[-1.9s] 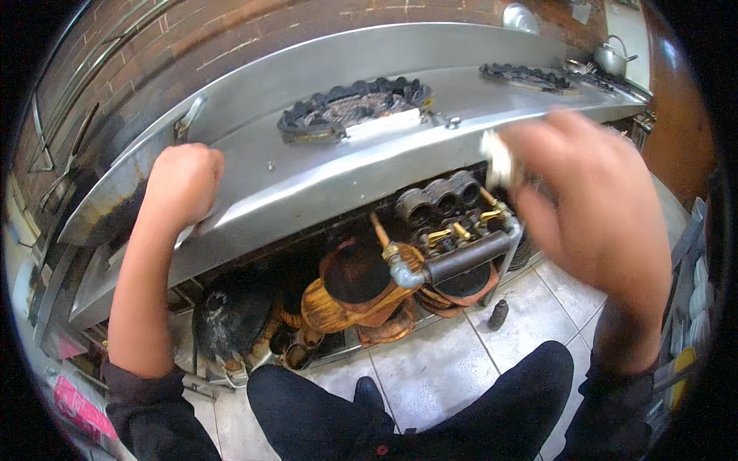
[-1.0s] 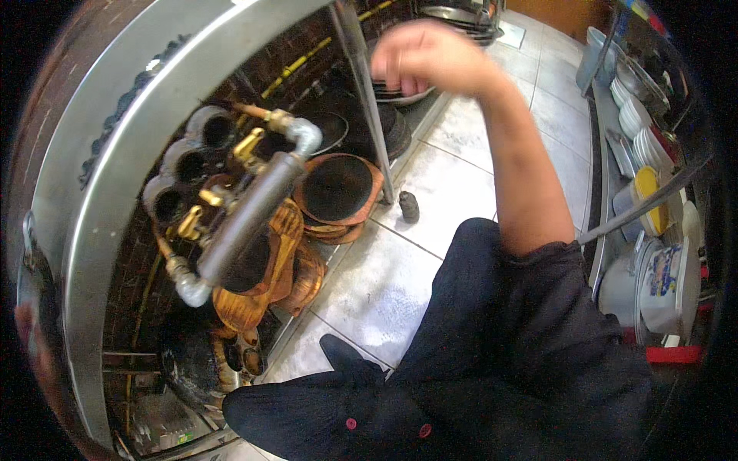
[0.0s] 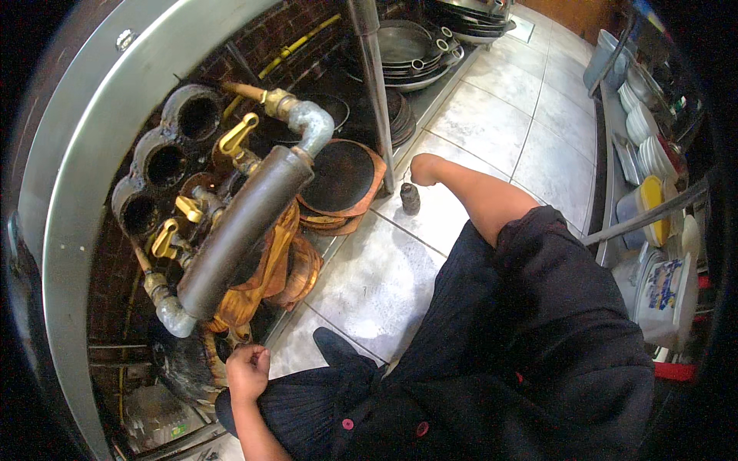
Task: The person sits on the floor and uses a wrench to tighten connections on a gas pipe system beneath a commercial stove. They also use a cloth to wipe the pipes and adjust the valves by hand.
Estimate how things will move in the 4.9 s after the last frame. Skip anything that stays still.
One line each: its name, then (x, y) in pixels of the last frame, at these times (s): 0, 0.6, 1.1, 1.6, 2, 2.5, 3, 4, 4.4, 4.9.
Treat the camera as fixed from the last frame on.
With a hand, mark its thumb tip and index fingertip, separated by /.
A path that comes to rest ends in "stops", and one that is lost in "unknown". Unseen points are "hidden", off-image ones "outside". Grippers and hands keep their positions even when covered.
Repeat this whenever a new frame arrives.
gas pipe manifold with brass valves: (240, 230) (240, 230) (240, 230) (240, 230) (240, 230) hidden hidden (290, 193) (298, 198) (289, 179)
thin wire lighting wand: (411, 179) (409, 152) (462, 115) (210, 257) hidden hidden hidden hidden hidden hidden
left hand: (265, 354)/(260, 352) (267, 354)/(263, 354) (272, 350)/(268, 346) (287, 354)/(280, 348) (277, 367)/(271, 361) (273, 375)/(267, 367) (268, 380)/(264, 372) (171, 294)/(226, 266) (174, 303)/(217, 294) (196, 303)/(207, 288)
right hand: (415, 182)/(427, 182) (423, 147)/(429, 146) (522, 105)/(526, 112) unknown

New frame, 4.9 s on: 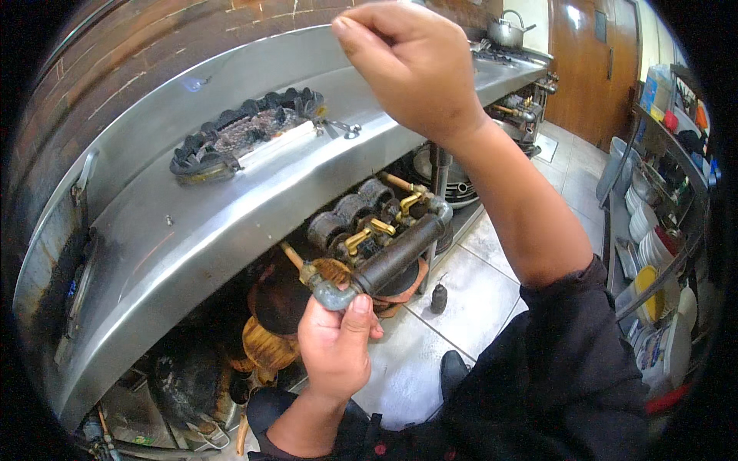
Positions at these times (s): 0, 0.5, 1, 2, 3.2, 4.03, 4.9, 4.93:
gas pipe manifold with brass valves: (394, 254) (388, 250) (389, 251) (394, 251) (360, 279) (391, 252) stops
thin wire lighting wand: (259, 44) (288, 57) (262, 88) (442, 131) (428, 85) stops
right hand: (350, 27)/(352, 39) (350, 49)/(354, 52) (286, 70)/(295, 71) (570, 138)/(548, 134) (359, 251)/(367, 225) (410, 185)/(418, 178) (490, 163)/(497, 192) (499, 175)/(502, 201)

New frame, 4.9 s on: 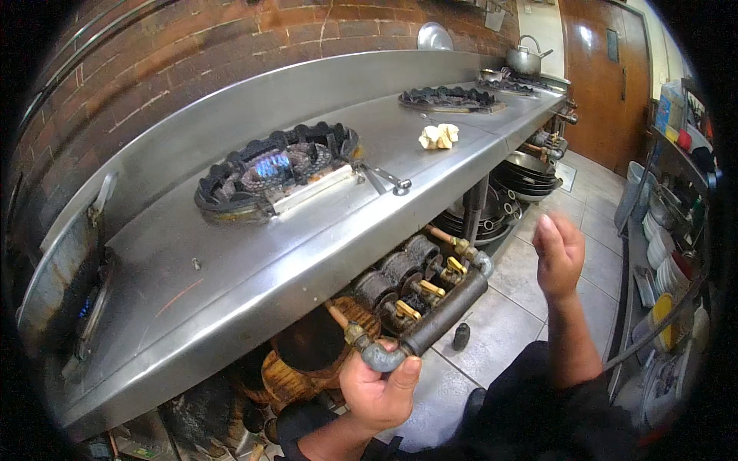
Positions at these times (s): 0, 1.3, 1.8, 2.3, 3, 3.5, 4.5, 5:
gas pipe manifold with brass valves: (441, 311) (437, 323) (437, 322) (433, 328) (425, 335) (409, 345) (415, 348) (417, 336)
left hand: (412, 362)/(392, 349) (405, 369)/(383, 357) (405, 370)/(382, 357) (403, 368)/(383, 354) (393, 380)/(368, 362) (374, 382)/(348, 359) (395, 381)/(374, 366) (391, 376)/(363, 363)
right hand: (539, 226)/(540, 252) (490, 276)/(497, 291) (488, 277)/(495, 292) (487, 276)/(494, 291) (479, 272)/(484, 286) (476, 268)/(481, 282) (472, 266)/(476, 277) (478, 263)/(482, 275)

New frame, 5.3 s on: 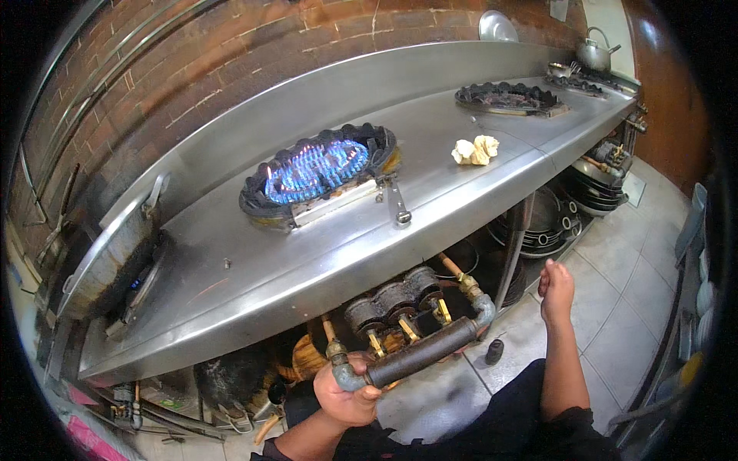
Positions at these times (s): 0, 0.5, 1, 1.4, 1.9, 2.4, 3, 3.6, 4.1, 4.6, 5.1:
gas pipe manifold with brass valves: (420, 352) (424, 347) (432, 345) (426, 346) (415, 346) (355, 307) (358, 303) (350, 304) (352, 305) (349, 309) (343, 305)
small metal bolt: (379, 197) (379, 197) (379, 197) hidden hidden hidden (403, 300) (395, 298) stops
left hand: (374, 391)/(362, 372) (380, 387)/(369, 369) (397, 385)/(379, 370) (383, 385)/(372, 371) (363, 389)/(356, 361) (312, 378)/(349, 383) (321, 379)/(362, 375) (314, 373)/(351, 383) (318, 376)/(354, 382) (318, 381)/(352, 387) (311, 380)/(353, 383)
right hand: (551, 260)/(548, 273) (413, 175)/(411, 170) (421, 188)/(412, 178) (387, 192)/(388, 187) (541, 150)/(511, 116) (431, 301)/(423, 292) (412, 308)/(406, 300) (404, 304)/(395, 297) (404, 304)/(399, 302) (405, 302)/(398, 306) (402, 302)/(393, 303)

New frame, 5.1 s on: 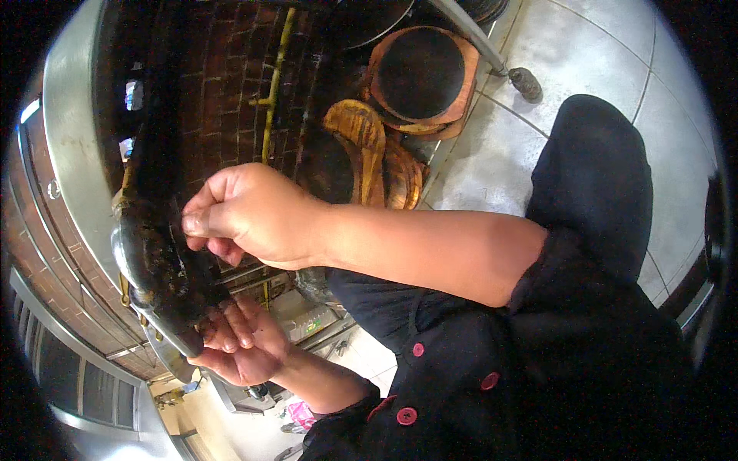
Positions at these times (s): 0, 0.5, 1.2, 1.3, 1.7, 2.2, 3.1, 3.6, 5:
gas pipe manifold with brass valves: (152, 288) (144, 289) (139, 292) (140, 295) (138, 294) stops
left hand: (188, 357)/(211, 341) (190, 361)/(221, 349) (194, 364)/(222, 345) (195, 365)/(223, 345) (196, 364)/(225, 347) (193, 364)/(224, 349) (195, 364)/(157, 361) (187, 342)/(146, 347) (190, 343)/(148, 344)

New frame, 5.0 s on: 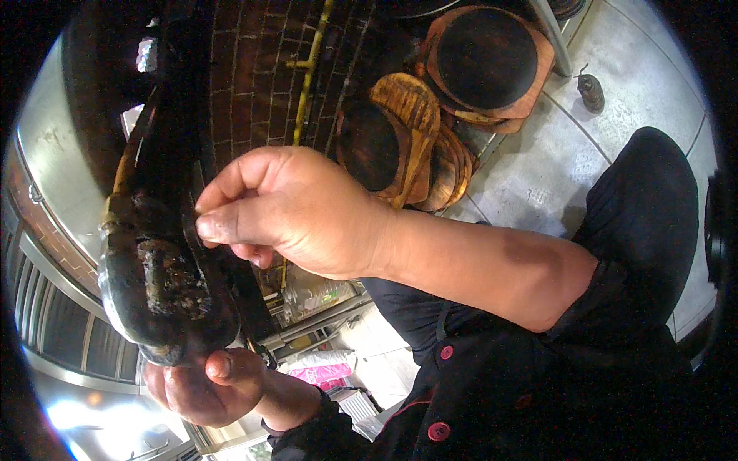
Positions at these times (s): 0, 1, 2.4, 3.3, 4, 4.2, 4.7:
right hand: (204, 227)/(205, 220) (202, 228)/(205, 219) (202, 224)/(201, 219) (202, 221)/(206, 217) (204, 235)/(208, 235) (204, 235)/(206, 231) (200, 231)/(201, 224)

